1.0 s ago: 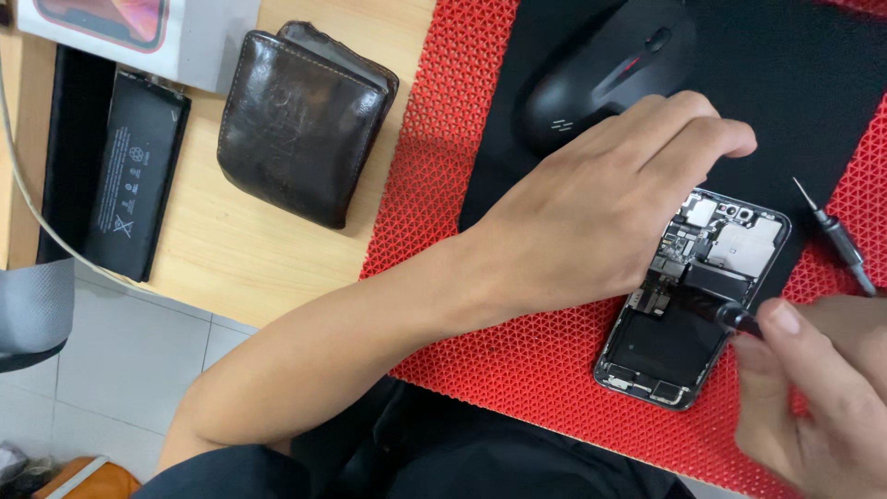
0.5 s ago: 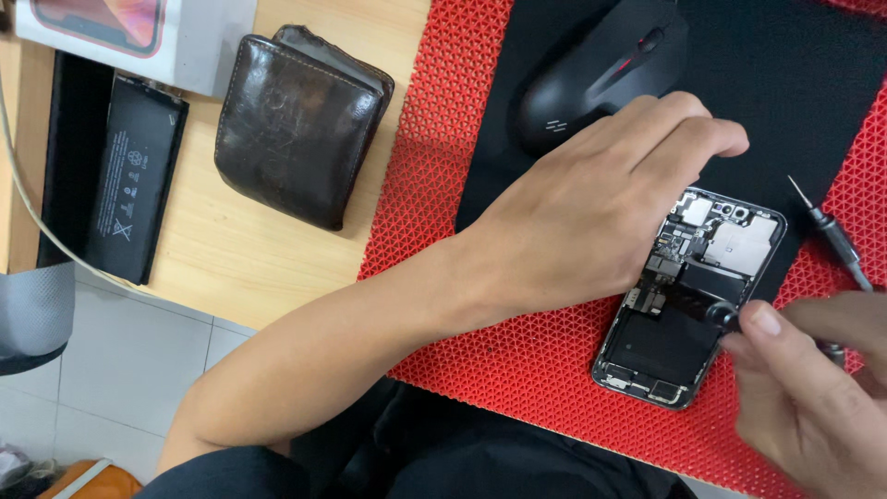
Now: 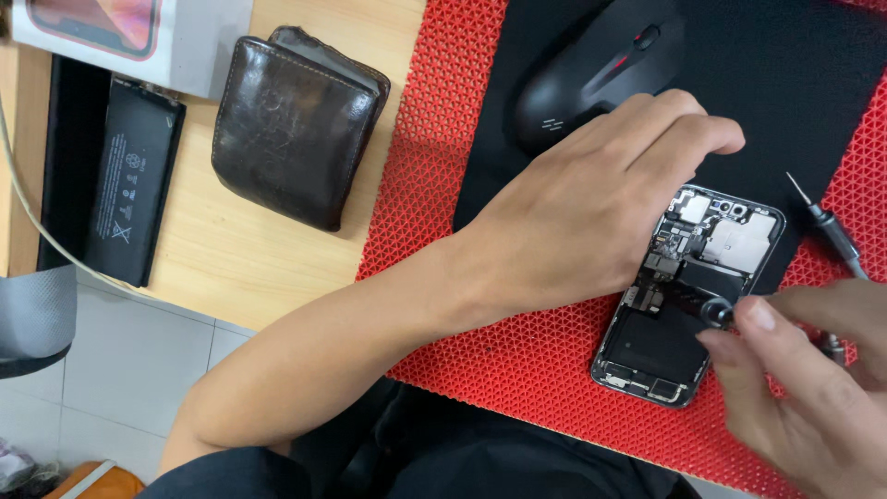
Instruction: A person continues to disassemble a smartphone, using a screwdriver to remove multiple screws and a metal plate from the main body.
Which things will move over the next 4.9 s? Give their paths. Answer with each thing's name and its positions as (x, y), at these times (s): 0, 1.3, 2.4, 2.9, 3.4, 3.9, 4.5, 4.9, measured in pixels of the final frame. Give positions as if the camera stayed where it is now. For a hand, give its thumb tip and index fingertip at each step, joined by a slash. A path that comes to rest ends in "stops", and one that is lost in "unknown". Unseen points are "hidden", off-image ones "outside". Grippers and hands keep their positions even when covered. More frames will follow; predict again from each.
black precision screwdriver: (710, 309) (692, 311) (839, 278) (785, 268) (759, 264) (854, 297) outside outside
left hand: (684, 197)/(727, 155) (670, 188)/(735, 159) (669, 199)/(735, 148) (674, 208)/(741, 155) (676, 209)/(744, 156) (709, 191)/(778, 152) (528, 386)/(537, 375) (506, 459)/(498, 437)
right hand: (716, 350)/(741, 292) (711, 337)/(700, 308) (816, 291)/(846, 247) (798, 281)/outside (805, 274)/(824, 258) outside outside outside

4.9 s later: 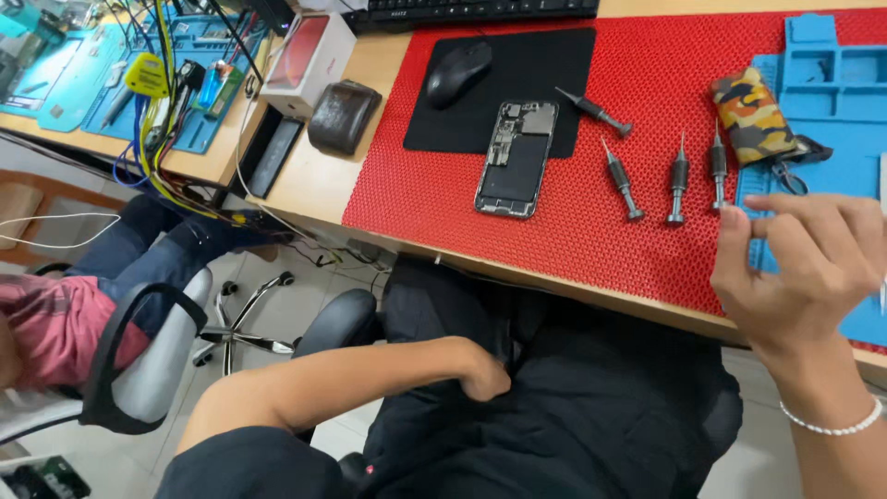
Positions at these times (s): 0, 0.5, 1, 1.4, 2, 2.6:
left hand: (488, 410)/(488, 406) (501, 414)/(494, 415) (488, 415)/(480, 404) (468, 405)/(475, 408) (513, 389)/(515, 380) (548, 206)/(484, 151)
right hand: (733, 206)/(759, 249) (737, 202)/(756, 251) (761, 211)/(775, 242) (757, 221)/(772, 244) (713, 206)/(732, 234) (714, 237)/(734, 247)

